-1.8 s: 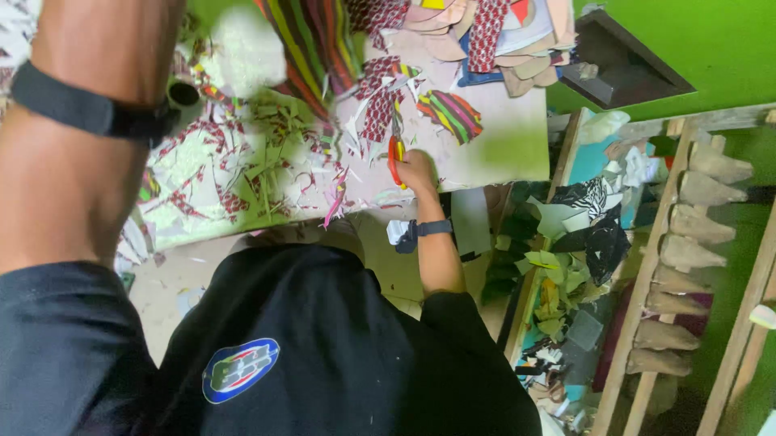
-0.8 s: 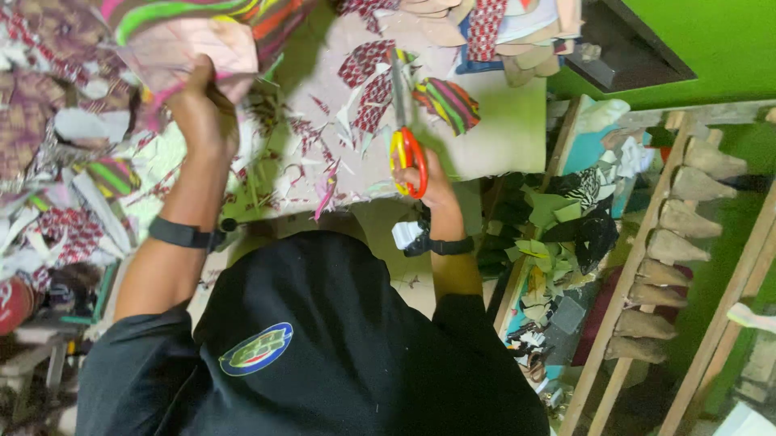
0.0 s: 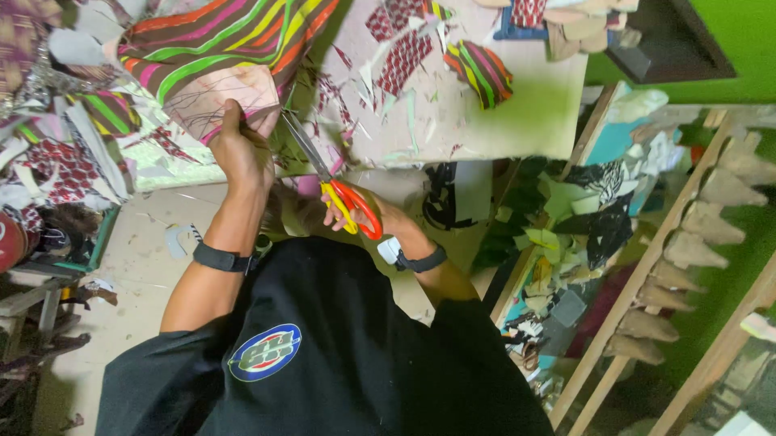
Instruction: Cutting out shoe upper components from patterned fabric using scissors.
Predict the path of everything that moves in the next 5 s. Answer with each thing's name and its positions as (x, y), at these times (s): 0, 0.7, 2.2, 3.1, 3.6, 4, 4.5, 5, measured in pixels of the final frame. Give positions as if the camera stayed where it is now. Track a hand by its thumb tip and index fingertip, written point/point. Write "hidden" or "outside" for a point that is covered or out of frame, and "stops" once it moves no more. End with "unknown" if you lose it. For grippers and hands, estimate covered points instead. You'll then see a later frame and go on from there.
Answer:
orange and yellow scissors: (327, 179) (350, 180) (334, 176) (334, 177) (332, 176) stops
large multicolored striped fabric: (224, 42) (262, 72) (252, 81) stops
pale pink marked pattern template: (224, 99) (265, 135) (262, 139) stops
left hand: (228, 102)/(227, 87) (273, 139)/(270, 130) (270, 141)/(262, 130) (270, 142)/(254, 132) (270, 143)/(255, 132) (267, 142)/(249, 132) (269, 142)/(253, 133) (268, 143)/(255, 133)
right hand: (354, 215)/(323, 197) (374, 208)/(341, 198) (339, 192)/(334, 198) (347, 199)/(333, 199) (346, 199)/(330, 198) (345, 199)/(332, 196) (336, 201)/(332, 197) (350, 197)/(327, 196)

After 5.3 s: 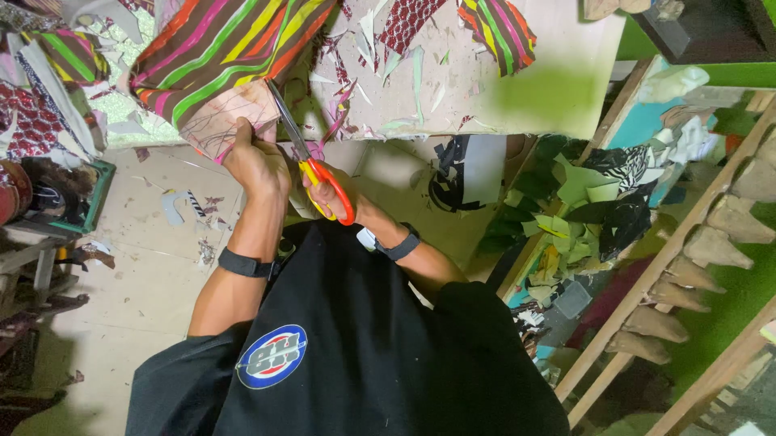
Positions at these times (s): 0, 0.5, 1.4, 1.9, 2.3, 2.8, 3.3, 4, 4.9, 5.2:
orange and yellow scissors: (307, 159) (308, 161) (314, 160) (312, 155) (311, 160) (311, 159) (317, 159) (353, 133) (333, 129) (324, 126)
large multicolored striped fabric: (227, 46) (228, 46) (232, 47) (226, 47) (224, 50) (226, 49) (227, 45) (245, 23) (236, 67) (235, 66)
pale pink marked pattern template: (230, 116) (231, 116) (231, 118) (228, 119) (228, 123) (230, 123) (218, 117) (215, 113) (210, 149) (216, 150)
left hand: (240, 119)/(231, 108) (243, 121)/(224, 109) (240, 121)/(235, 110) (238, 124)/(223, 114) (237, 127)/(226, 115) (240, 127)/(228, 115) (226, 119)/(223, 109) (237, 115)/(209, 98) (232, 147)/(215, 139) (236, 147)/(215, 137)
right hand: (324, 187)/(305, 184) (314, 187)/(311, 187) (333, 187)/(313, 185) (318, 184)/(320, 184) (327, 198)/(316, 187) (330, 192)/(315, 187) (329, 190)/(323, 186) (362, 156)/(362, 145) (357, 126)/(352, 148) (348, 119)/(344, 148)

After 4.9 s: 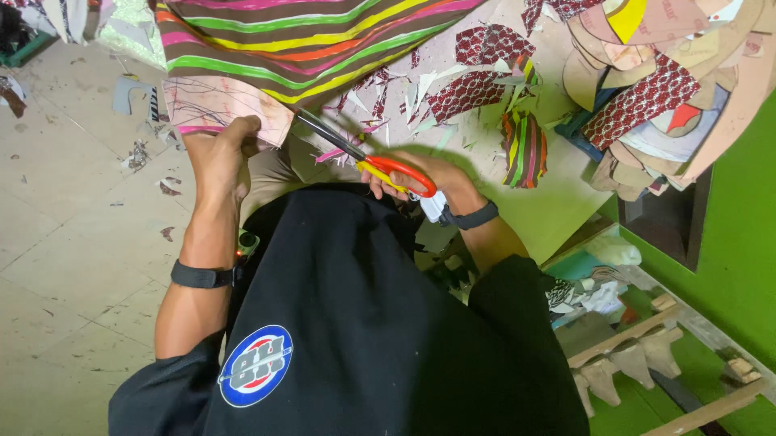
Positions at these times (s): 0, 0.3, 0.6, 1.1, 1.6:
orange and yellow scissors: (364, 160) (357, 155) (349, 150) stops
pale pink marked pattern template: (227, 107) (233, 113) (236, 116) stops
left hand: (253, 120)/(236, 97) (258, 123)/(238, 96) (263, 128)/(238, 100) stops
right hand: (390, 178)/(369, 182) (388, 171)/(361, 178) (378, 167)/(356, 173) (379, 174)/(363, 172) (370, 179)/(362, 173)

